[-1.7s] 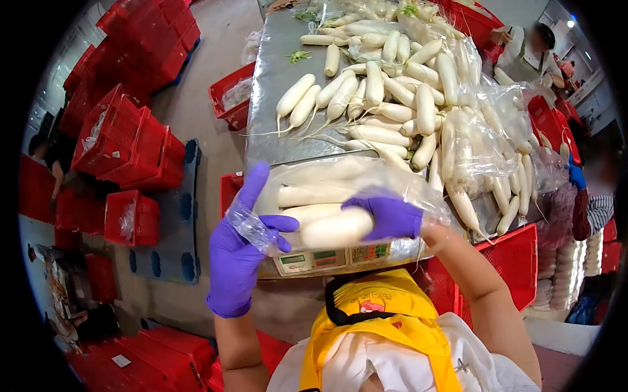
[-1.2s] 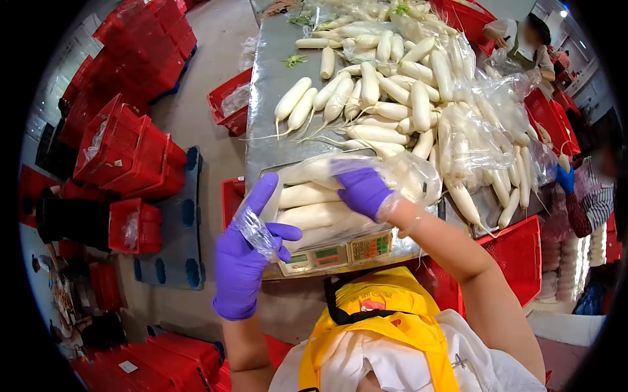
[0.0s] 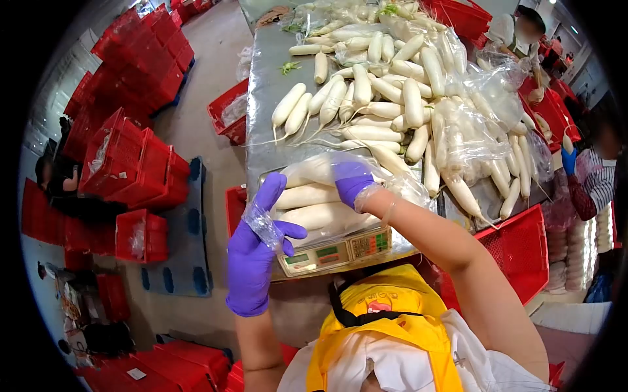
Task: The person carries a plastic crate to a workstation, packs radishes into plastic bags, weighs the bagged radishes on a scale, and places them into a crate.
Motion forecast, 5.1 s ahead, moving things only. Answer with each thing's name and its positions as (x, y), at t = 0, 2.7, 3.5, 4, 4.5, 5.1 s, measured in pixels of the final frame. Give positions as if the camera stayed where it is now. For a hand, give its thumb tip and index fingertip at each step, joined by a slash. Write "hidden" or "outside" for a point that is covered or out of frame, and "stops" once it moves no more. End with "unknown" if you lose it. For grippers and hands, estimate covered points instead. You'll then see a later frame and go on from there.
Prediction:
clear plastic bag of radishes: (334, 196) (528, 130) stops
clear plastic bag of radishes: (496, 96) hidden hidden (529, 143) (543, 132) (543, 132)
clear plastic bag of radishes: (468, 137) (468, 137) (468, 137) (468, 137) (472, 135) (501, 126)

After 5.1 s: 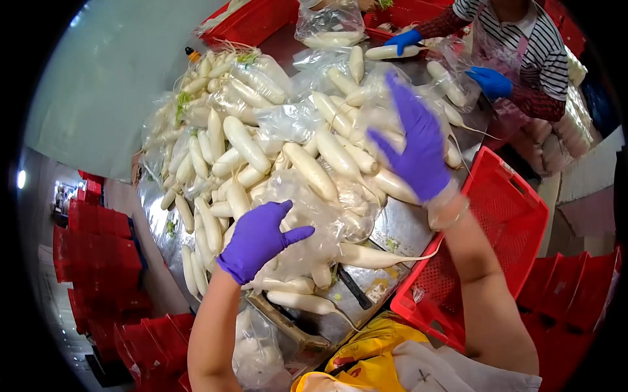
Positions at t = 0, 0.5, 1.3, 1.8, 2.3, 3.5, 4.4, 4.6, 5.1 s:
clear plastic bag of radishes: (392, 127) (415, 141) (394, 135) (397, 141) (402, 147) (405, 153) (388, 159) (392, 159) (395, 171)
clear plastic bag of radishes: (299, 225) (313, 243) stops
large white radish: hidden hidden hidden hidden hidden hidden (392, 141) (397, 140) (373, 124)
left hand: (309, 229)/(288, 202) (391, 124)/(374, 85) (348, 109)/(351, 118) (362, 98)/(371, 89) (372, 128)/(377, 114) (376, 121)/(381, 108) (363, 117)/(369, 104) (361, 115)/(363, 100) (341, 134)/(322, 108)
right hand: (366, 142)/(377, 90) (376, 193)/(364, 182) (413, 141)/(408, 134) (401, 120)/(400, 113) (419, 156)/(421, 154) (415, 159)/(418, 149) (380, 137)/(386, 135) (391, 144)/(386, 133) (404, 116)/(394, 69)

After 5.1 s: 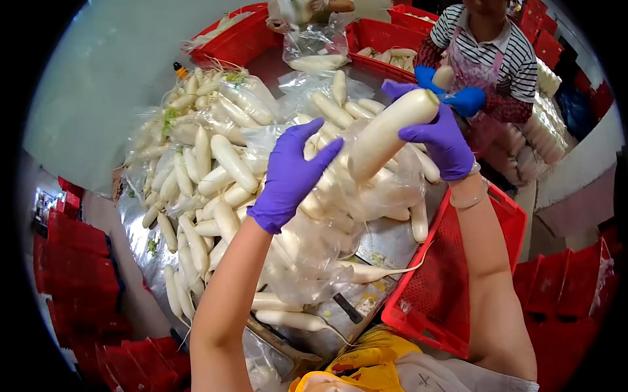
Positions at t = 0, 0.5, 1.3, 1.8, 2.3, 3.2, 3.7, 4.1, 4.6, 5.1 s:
clear plastic bag of radishes: (263, 367) (263, 367) (245, 391) outside (233, 391) outside outside outside outside outside
large white radish: (391, 133) outside outside hidden outside outside hidden hidden hidden hidden
left hand: (340, 150)/(320, 127) (243, 357)/(179, 307) outside outside outside outside outside outside outside outside
right hand: (400, 132)/(390, 92) (236, 309)/(210, 273) outside outside (240, 383)/(229, 372) outside outside/(249, 382) outside/(251, 384) outside unknown

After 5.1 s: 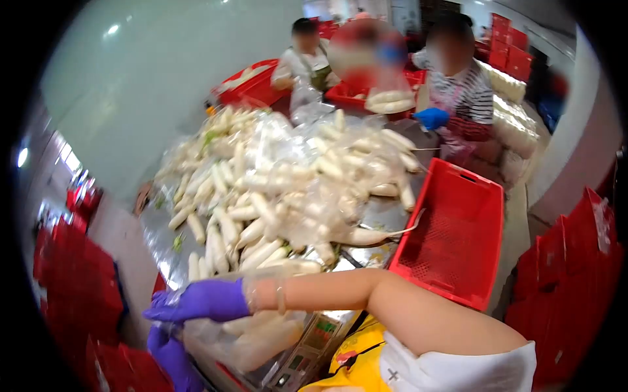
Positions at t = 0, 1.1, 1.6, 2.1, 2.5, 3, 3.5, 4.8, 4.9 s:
clear plastic bag of radishes: (245, 335) (251, 320) (234, 330) (255, 317) (257, 333) (267, 315) (247, 352) (425, 263) (420, 267)
left hand: (172, 322)/(170, 312) (206, 320)/(203, 320) (173, 340)/(175, 340) (212, 338)/(203, 328) (220, 341)/(215, 336) (226, 344)/(217, 330) (247, 380)/(225, 369) (377, 283)/(369, 280) (377, 281)/(370, 279)
right hand: (180, 323)/(147, 312) (270, 326)/(256, 322) (225, 333)/(237, 327) (231, 351)/(217, 346) (215, 335)/(210, 331) (232, 348)/(228, 341) (237, 320)/(229, 324) (432, 252)/(434, 254) (427, 257)/(429, 259)

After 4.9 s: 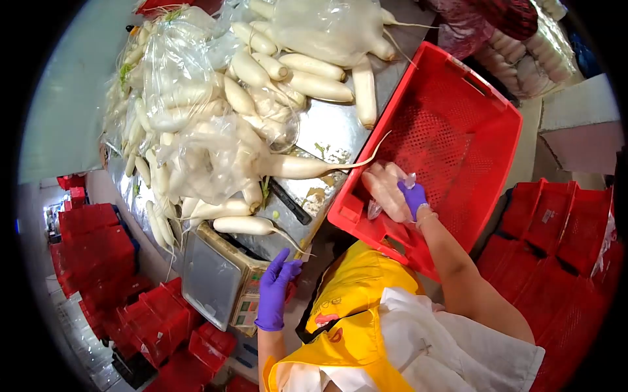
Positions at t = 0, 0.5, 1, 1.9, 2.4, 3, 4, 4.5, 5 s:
clear plastic bag of radishes: (388, 190) (386, 195) (383, 203) stops
clear plastic bag of radishes: (180, 80) (180, 80) (180, 80) (180, 80) (180, 80) (180, 80) (182, 103) (103, 172) (167, 291)
small clear plastic scrap: (374, 209) (374, 209) (376, 219) (381, 219) (313, 304) stops
left hand: (289, 265)/(288, 251) (356, 247)/(339, 226) (353, 242)/(354, 242) (357, 260)/(355, 261) (296, 351)/(295, 353) (212, 309)/(201, 293) (194, 285)/(190, 274) (156, 306)/(150, 296) (154, 299)/(124, 296)
right hand: (397, 184)/(400, 184) (397, 209)/(414, 180) (368, 247)/(368, 223) (369, 243)/(370, 226) (363, 251)/(369, 227) (274, 170)/(296, 118) (145, 84)/(164, 68) (71, 170)/(75, 167) (134, 306)/(137, 301)

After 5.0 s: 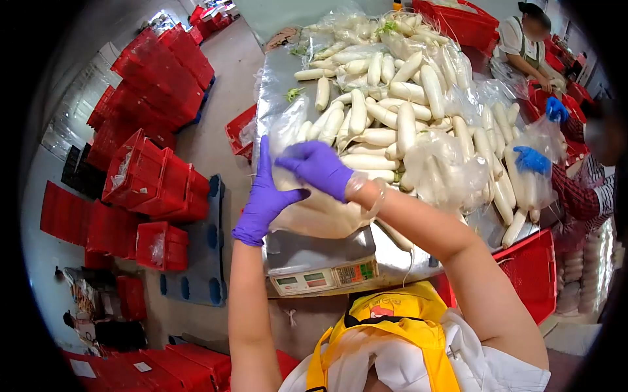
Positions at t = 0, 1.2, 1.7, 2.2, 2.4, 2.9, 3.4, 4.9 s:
clear plastic bag of radishes: (316, 196) (287, 232) (302, 225) (310, 237) (314, 243) (326, 228) (289, 258) (297, 249)
left hand: (306, 187)/(268, 138) (246, 212)/(206, 192) (258, 174)/(226, 158) unknown
right hand: (280, 162)/(281, 163) (330, 217)/(344, 189) (309, 201)/(328, 176) unknown

